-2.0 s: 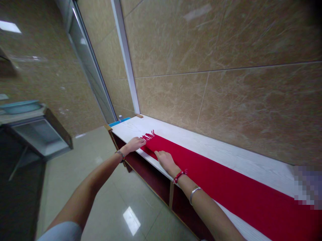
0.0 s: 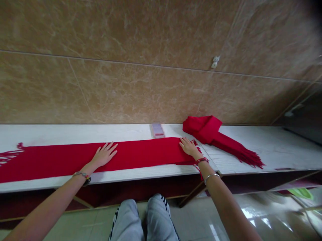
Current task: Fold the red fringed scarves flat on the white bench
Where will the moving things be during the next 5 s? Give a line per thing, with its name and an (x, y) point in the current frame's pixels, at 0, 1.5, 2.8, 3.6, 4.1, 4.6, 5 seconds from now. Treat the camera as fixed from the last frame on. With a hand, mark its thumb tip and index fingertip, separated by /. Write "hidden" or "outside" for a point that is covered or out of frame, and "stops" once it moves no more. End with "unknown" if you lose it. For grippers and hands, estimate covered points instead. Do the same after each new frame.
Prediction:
red fringed scarf: (101, 157) (112, 156) (139, 140) (151, 148) (141, 151) stops
left hand: (115, 152)/(117, 144) (126, 142)/(126, 143) (150, 119)/(152, 120) (183, 146)/(185, 139) (155, 158)/(164, 155) (154, 158)/(160, 155) (164, 150)/(168, 147)
right hand: (181, 144)/(180, 140) (130, 164)/(130, 165) (159, 143)/(156, 141) (199, 154)/(195, 154) (195, 155)/(192, 155) (197, 157)/(193, 155) (183, 146)/(182, 140)

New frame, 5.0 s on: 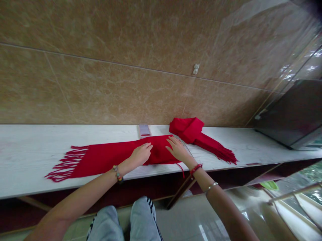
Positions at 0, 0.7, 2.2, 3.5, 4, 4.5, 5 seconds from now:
red fringed scarf: (126, 153) (126, 154) (131, 152) (131, 152) (130, 152) (131, 153) (136, 154)
left hand: (148, 150)/(153, 147) (154, 147)/(153, 141) (111, 161)/(116, 162) (85, 171)/(108, 164) (97, 172)/(101, 172) (95, 173)/(104, 173) (120, 145)/(122, 143)
right hand: (166, 146)/(166, 140) (162, 145)/(162, 139) (144, 160)/(143, 160) (126, 167)/(122, 165) (121, 168)/(118, 165) (120, 168)/(118, 168) (117, 170)/(117, 171)

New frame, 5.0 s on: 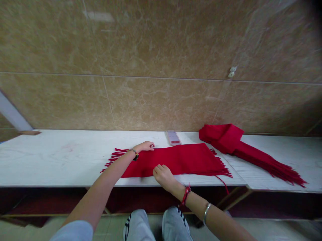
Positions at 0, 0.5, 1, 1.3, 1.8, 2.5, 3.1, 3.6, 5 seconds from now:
red fringed scarf: (169, 159) (173, 156) (199, 153) (198, 157) (198, 156) (196, 155) (197, 158) (188, 161) (161, 157)
left hand: (154, 150)/(155, 148) (156, 145)/(154, 146) (197, 127)/(197, 127) (199, 143)/(199, 141) unknown
right hand: (156, 174)/(155, 175) (159, 167)/(159, 169) (224, 153)/(213, 145) (225, 164)/(214, 156) (221, 162)/(212, 155) (203, 164)/(197, 159) (204, 154)/(200, 149) (193, 156)/(194, 149) (180, 161)/(172, 155)

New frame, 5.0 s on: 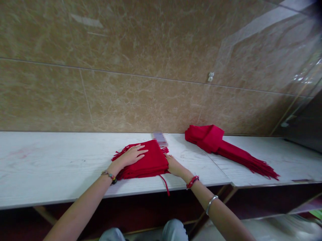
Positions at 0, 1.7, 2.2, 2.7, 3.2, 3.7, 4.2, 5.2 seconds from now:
red fringed scarf: (145, 161) (119, 166) (123, 164) (113, 164) (108, 166) (110, 163) stops
left hand: (145, 157)/(149, 153) (101, 178)/(112, 163) (121, 171)/(125, 162) (103, 156)/(109, 154) (71, 169)/(90, 159) (118, 171)/(126, 165) (143, 173)/(145, 175) (120, 175)/(127, 174)
right hand: (165, 164)/(158, 159) (171, 169)/(166, 159) (183, 167)/(170, 165) (145, 173)/(142, 163) (176, 171)/(171, 162) (175, 176)/(169, 167) (174, 178)/(167, 172) (198, 175)/(183, 172)

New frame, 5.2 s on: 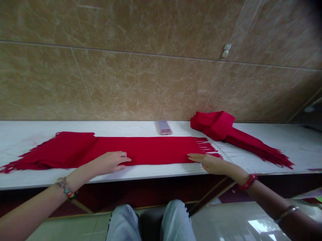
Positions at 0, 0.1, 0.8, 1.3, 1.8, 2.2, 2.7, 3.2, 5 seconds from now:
red fringed scarf: (111, 149) (111, 149) (121, 149) (125, 163) (128, 162) (124, 162) (124, 149) (120, 149) (104, 155)
left hand: (124, 161)/(131, 160) (130, 147)/(134, 146) (122, 135)/(121, 134) (117, 168)/(120, 170) (118, 168)/(118, 170) (149, 157)/(154, 151) (147, 150)/(153, 145) (141, 150)/(147, 144) (55, 155)/(71, 150)
right hand: (203, 161)/(187, 158) (196, 148)/(187, 147) (189, 135)/(186, 136) (204, 160)/(199, 162) (211, 167)/(205, 170) (185, 157)/(181, 149) (177, 147)/(175, 140) (195, 143)/(191, 137) (159, 157)/(153, 149)

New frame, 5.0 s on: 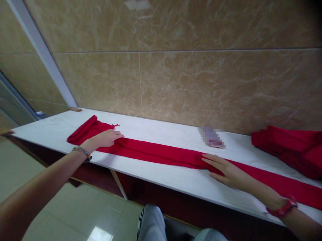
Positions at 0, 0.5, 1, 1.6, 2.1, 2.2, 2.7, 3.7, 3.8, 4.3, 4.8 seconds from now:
red fringed scarf: (156, 153) (162, 154) (162, 154) (174, 159) (177, 164) stops
left hand: (115, 140)/(125, 139) (107, 145)/(112, 144) unknown
right hand: (210, 171)/(201, 159) (228, 173)/(212, 165) (239, 174)/(221, 164) (208, 168)/(197, 162) (214, 174)/(200, 168) (215, 175)/(201, 171) (197, 178)/(186, 167) (275, 179)/(267, 171) (254, 171)/(252, 159) (287, 181)/(274, 175) (241, 176)/(234, 167)

